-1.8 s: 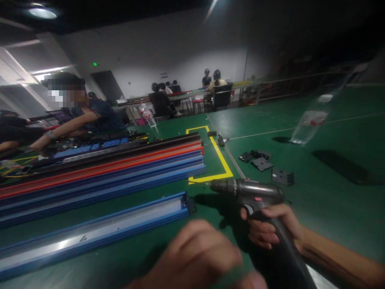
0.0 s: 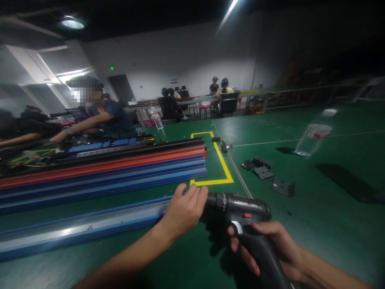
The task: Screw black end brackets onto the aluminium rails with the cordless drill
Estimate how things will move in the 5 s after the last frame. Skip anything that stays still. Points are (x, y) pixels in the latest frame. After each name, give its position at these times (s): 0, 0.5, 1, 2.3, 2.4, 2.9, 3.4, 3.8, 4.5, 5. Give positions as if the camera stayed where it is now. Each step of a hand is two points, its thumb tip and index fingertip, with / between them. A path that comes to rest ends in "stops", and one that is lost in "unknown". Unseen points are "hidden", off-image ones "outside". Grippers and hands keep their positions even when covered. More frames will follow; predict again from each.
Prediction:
black cordless drill: (247, 215) (251, 213) (262, 192) (260, 199) (261, 200) (258, 201) stops
left hand: (200, 199)/(205, 189) (208, 200)/(210, 187) (179, 181)/(186, 179) (187, 202)/(193, 200) (187, 202)/(193, 200) (188, 202)/(192, 200) (188, 203)/(193, 199) (188, 204)/(194, 201) stops
right hand: (251, 223)/(230, 233) (254, 228)/(237, 231) (271, 213)/(251, 207) (273, 221)/(259, 215) (272, 222)/(258, 216) (268, 222)/(255, 217) (270, 222)/(254, 217) (272, 224)/(253, 220) (266, 221)/(247, 219) (257, 210)/(252, 225)

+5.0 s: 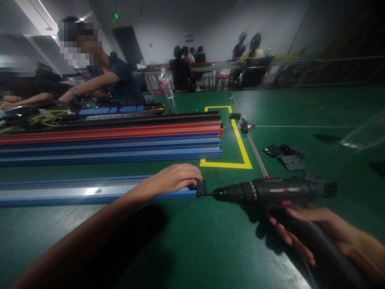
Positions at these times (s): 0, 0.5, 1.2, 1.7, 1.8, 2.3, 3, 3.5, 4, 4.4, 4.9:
right hand: (285, 209)/(274, 223) (285, 218)/(272, 223) (288, 222)/(272, 223) (288, 222)/(272, 222) (288, 222)/(272, 223) (285, 219)/(273, 223) (286, 216)/(275, 222) (289, 217)/(277, 222) (288, 217)/(277, 222) (290, 220)/(277, 224) (290, 220)/(277, 223)

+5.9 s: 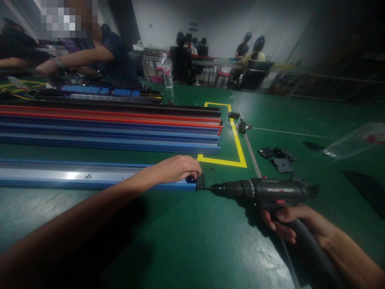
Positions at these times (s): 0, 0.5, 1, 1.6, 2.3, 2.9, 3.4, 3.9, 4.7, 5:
right hand: (279, 217)/(268, 219) (279, 217)/(266, 219) (279, 217)/(267, 219) (277, 214)/(262, 219) (276, 213)/(267, 211) (281, 216)/(267, 220) (279, 218)/(267, 221) (278, 217)/(267, 221) (279, 217)/(265, 220) (279, 217)/(264, 218)

